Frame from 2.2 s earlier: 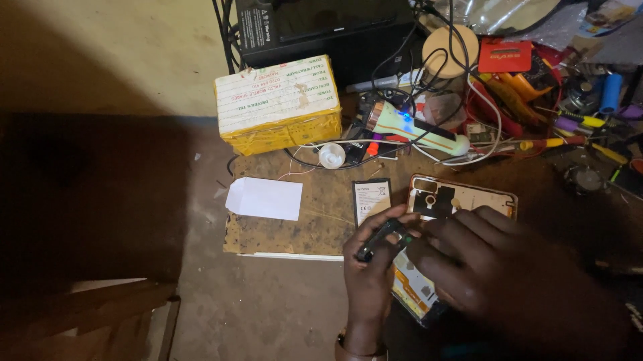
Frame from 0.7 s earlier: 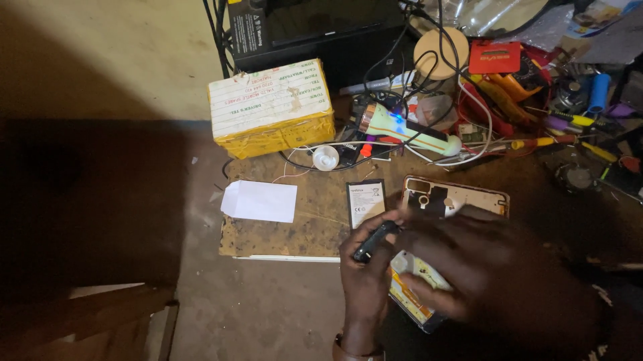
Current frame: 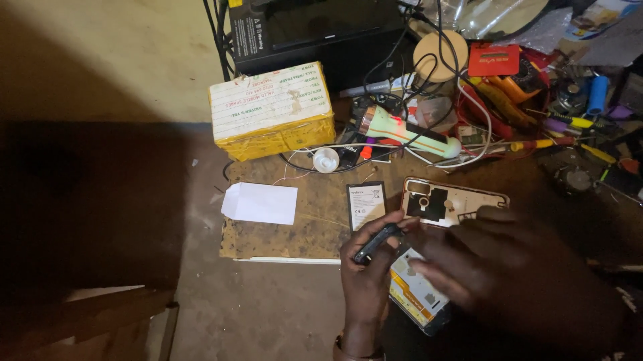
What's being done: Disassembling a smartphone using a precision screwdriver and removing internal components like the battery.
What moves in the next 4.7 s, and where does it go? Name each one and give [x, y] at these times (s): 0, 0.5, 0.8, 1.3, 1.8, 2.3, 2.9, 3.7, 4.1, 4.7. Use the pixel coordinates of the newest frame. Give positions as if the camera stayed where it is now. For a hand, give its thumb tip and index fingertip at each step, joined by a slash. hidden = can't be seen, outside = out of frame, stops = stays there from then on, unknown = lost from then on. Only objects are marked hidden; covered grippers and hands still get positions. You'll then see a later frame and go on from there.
left hand: [399, 238]/[400, 214] [395, 238]/[399, 215] [390, 260]/[397, 225] [386, 260]/[399, 226] [392, 248]/[395, 221] [395, 252]/[396, 223] [396, 252]/[396, 222] [343, 246]/[402, 222] stops
right hand: [416, 269]/[412, 234] [429, 280]/[403, 252] [434, 275]/[401, 246] [419, 275]/[418, 248] [439, 259]/[428, 247] [420, 279]/[411, 260] [429, 279]/[403, 253] [427, 260]/[391, 241] [433, 270]/[393, 251] [420, 269]/[396, 253]

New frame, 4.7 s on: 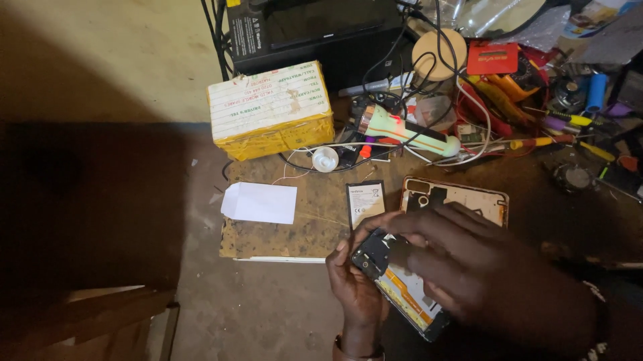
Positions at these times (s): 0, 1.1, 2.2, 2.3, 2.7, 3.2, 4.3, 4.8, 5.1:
left hand: [343, 241]/[396, 218] [344, 238]/[397, 216] [333, 224]/[395, 201] [323, 222]/[390, 202] [314, 225]/[370, 198] [316, 229]/[393, 204] [324, 231]/[395, 210] [327, 230]/[403, 206] [330, 230]/[405, 207]
right hand: [419, 267]/[394, 251] [399, 271]/[395, 234] [417, 229]/[403, 215] [403, 242]/[396, 211] [401, 258]/[391, 239] [402, 261]/[395, 241] [427, 275]/[385, 265] [402, 271]/[398, 251] [407, 271]/[394, 248]

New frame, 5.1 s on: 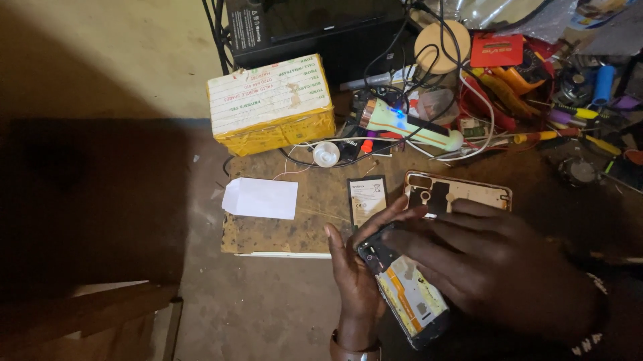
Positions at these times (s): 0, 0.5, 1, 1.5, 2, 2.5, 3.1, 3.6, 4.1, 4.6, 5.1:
green precision screwdriver: hidden hidden [433, 240] [407, 246] [383, 252] [384, 251] [383, 253] hidden hidden hidden hidden
left hand: [330, 226]/[407, 203] [329, 224]/[403, 207] [325, 226]/[398, 198] [320, 223]/[382, 199] [318, 225]/[394, 198] [320, 225]/[394, 199] [319, 227]/[395, 200] [318, 232]/[399, 199] [321, 231]/[394, 210] [322, 229]/[405, 200] [326, 228]/[411, 205]
right hand: [408, 266]/[395, 243] [435, 268]/[389, 249] [420, 255]/[406, 225] [408, 234]/[393, 205] [399, 271]/[386, 254] [402, 273]/[390, 254] [403, 275]/[392, 256] [394, 278]/[380, 253] [412, 279]/[387, 264] [399, 275]/[378, 244] [392, 280]/[384, 249]

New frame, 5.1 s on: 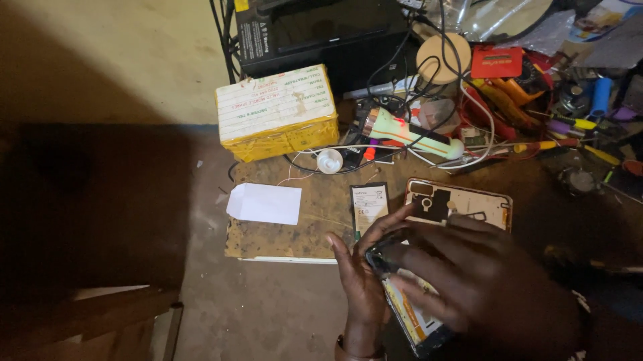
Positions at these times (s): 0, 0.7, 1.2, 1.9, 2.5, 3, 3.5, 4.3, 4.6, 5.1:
opened smartphone body: [409, 296] [405, 293] [400, 287] [394, 285] [401, 299] [398, 298] [398, 295] [403, 298] [399, 293] [401, 292]
black plastic motherboard cover: [387, 253] [381, 252] [377, 248] [370, 245] [381, 256] [388, 239] [407, 203] [425, 199] stops
green precision screwdriver: hidden [402, 263] [431, 208] [446, 201] [422, 284] [433, 265] [455, 230] [453, 189] [473, 193] [460, 254]
left hand: [330, 233]/[413, 211] [319, 235]/[401, 209] [319, 230]/[393, 197] [319, 227]/[377, 195] [319, 229]/[393, 209] [315, 231]/[389, 209] [319, 233]/[382, 211] [388, 259]/[407, 233] [383, 257]/[402, 230] [380, 257]/[397, 228]
right hand: [395, 285]/[387, 254] [409, 275]/[390, 252] [420, 212]/[415, 194] [427, 205]/[428, 198] [400, 269]/[386, 231] [404, 263]/[389, 225] [423, 247]/[409, 175] [445, 202]/[436, 162] [482, 208]/[467, 173] [446, 269]/[423, 257]

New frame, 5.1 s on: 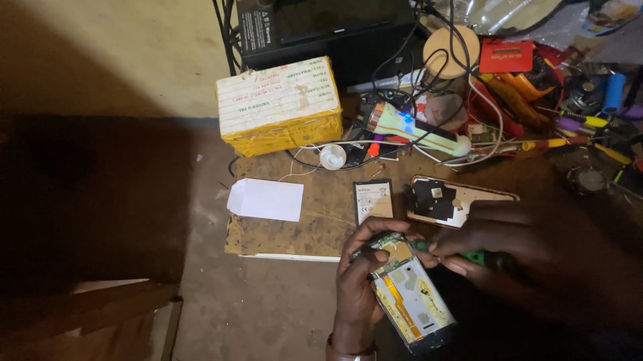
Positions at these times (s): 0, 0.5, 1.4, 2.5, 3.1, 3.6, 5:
opened smartphone body: [407, 294] [407, 294] [446, 299] [455, 310] [448, 306] [416, 285] [420, 281]
black plastic motherboard cover: [431, 199] [431, 199] [431, 199] [431, 199] [431, 199] [431, 199] [486, 170]
green precision screwdriver: [470, 257] [471, 259] hidden [510, 201] [534, 173] hidden hidden
left hand: [386, 258]/[404, 228] [387, 257]/[405, 229] [440, 263]/[449, 212] [449, 271]/[446, 208] [444, 257]/[436, 204] [359, 227]/[393, 206] [353, 218]/[407, 201]
right hand: [455, 272]/[432, 259] [458, 274]/[435, 265] [488, 258]/[479, 250] [514, 201]/[497, 199] [568, 187]/[541, 171] [465, 192]/[460, 169] [509, 160]/[479, 155]

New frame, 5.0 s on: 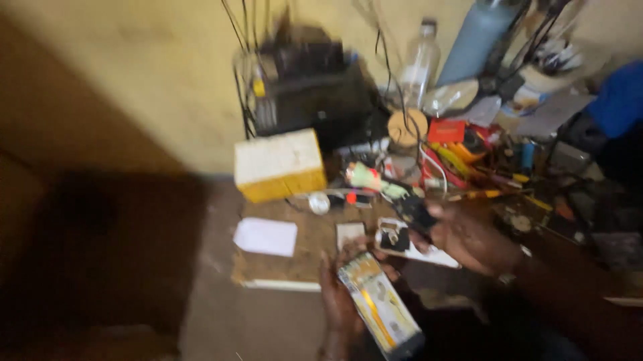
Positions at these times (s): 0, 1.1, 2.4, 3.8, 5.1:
opened smartphone body: [380, 306] [381, 327] outside outside outside
black plastic motherboard cover: [414, 214] [360, 268] [413, 347] outside outside
left hand: [326, 254]/[368, 241] [323, 267]/[369, 245] [346, 315]/[411, 293] outside outside
right hand: [429, 207]/[411, 204] [386, 286]/[352, 263] outside/[394, 339] outside outside

